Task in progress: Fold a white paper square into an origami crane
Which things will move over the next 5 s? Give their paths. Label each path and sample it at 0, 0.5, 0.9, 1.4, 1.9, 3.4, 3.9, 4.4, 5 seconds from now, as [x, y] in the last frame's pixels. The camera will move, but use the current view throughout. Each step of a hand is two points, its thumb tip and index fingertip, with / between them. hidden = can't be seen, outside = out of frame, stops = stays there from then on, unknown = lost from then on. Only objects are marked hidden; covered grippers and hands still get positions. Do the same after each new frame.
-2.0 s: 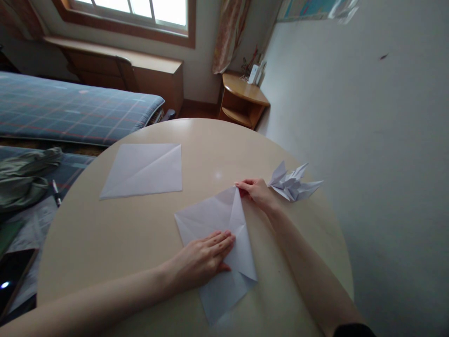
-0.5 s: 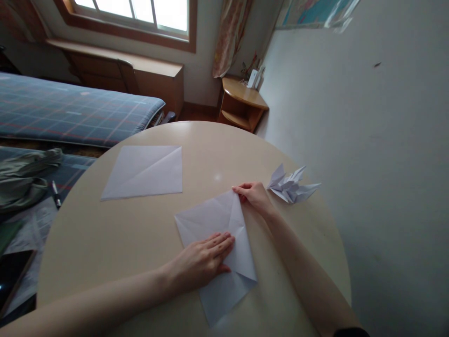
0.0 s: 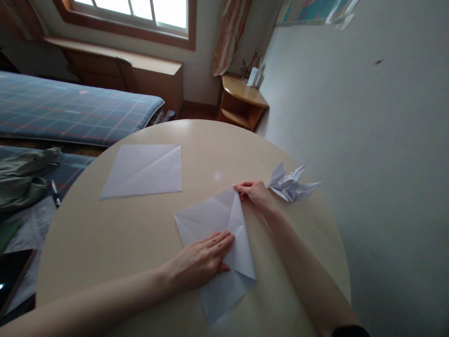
right hand: [232, 186]/[235, 191] [235, 181]/[237, 189] [236, 177]/[236, 189] [234, 184]/[236, 190] [234, 183]/[237, 190] [238, 215]/[229, 199] [238, 215]/[230, 196] [237, 214]/[230, 197] [240, 198]/[234, 181]

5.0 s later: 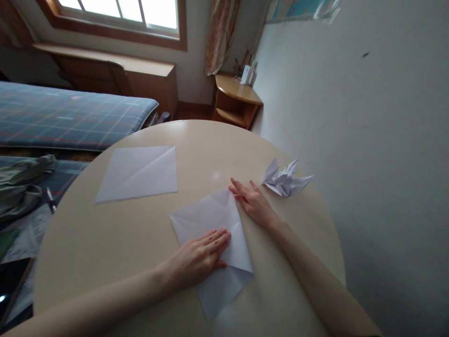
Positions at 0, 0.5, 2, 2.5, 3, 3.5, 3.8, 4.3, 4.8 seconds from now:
right hand: [236, 195]/[229, 179] [234, 197]/[227, 186] [236, 216]/[229, 185] [236, 215]/[232, 183] [238, 215]/[247, 219] [236, 196]/[239, 202] [235, 189]/[238, 193] [235, 184]/[238, 191] [233, 181]/[232, 187]

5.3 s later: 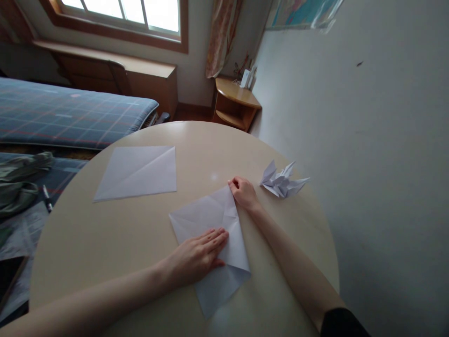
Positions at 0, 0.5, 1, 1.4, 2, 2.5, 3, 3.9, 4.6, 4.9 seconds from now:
white paper square: [212, 244] [212, 244] [212, 244] [212, 245] [212, 244] [212, 243] [210, 243] [212, 238] [217, 235] [217, 233]
right hand: [230, 182]/[230, 187] [231, 181]/[228, 187] [229, 181]/[229, 188] [230, 181]/[228, 187] [228, 178]/[228, 186] [229, 179]/[229, 188] [235, 206]/[239, 209] [244, 214]/[228, 199] [242, 217]/[233, 205] [244, 224]/[228, 202]

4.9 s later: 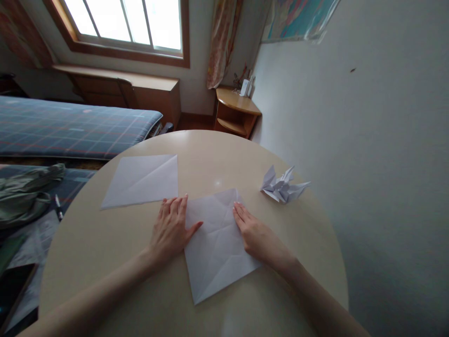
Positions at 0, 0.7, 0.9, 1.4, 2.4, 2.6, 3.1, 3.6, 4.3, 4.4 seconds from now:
white paper square: [218, 240] [221, 241] [221, 241] [224, 245] [225, 247] [225, 247] [225, 248] [226, 249] stops
left hand: [200, 220]/[189, 196] [198, 225]/[210, 207] [201, 229]/[218, 220] [210, 247]/[220, 229] [213, 257]/[220, 233] [215, 258]/[221, 234] [217, 257]/[221, 234] [220, 240]/[223, 233] [217, 242]/[228, 228] [217, 242]/[228, 227]
right hand: [246, 230]/[229, 208] [240, 222]/[224, 206] [239, 222]/[223, 206] [236, 207]/[226, 198] [225, 209]/[217, 194] [224, 209]/[217, 195] [224, 209]/[217, 196] [228, 204]/[220, 194] [227, 200]/[219, 190] [227, 200]/[220, 190]

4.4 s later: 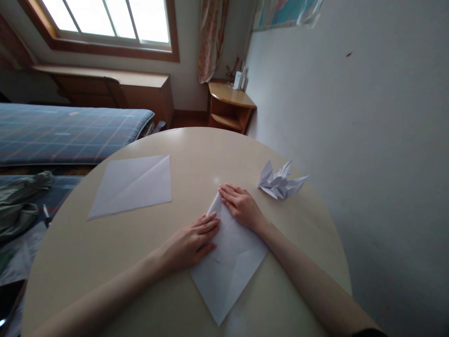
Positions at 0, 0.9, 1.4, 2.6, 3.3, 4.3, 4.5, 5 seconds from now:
right hand: [224, 200]/[216, 190] [222, 204]/[215, 194] [222, 201]/[216, 191] [223, 199]/[217, 189] [228, 194]/[228, 177] [220, 207]/[211, 197] [222, 208]/[211, 197] [220, 216]/[206, 208]

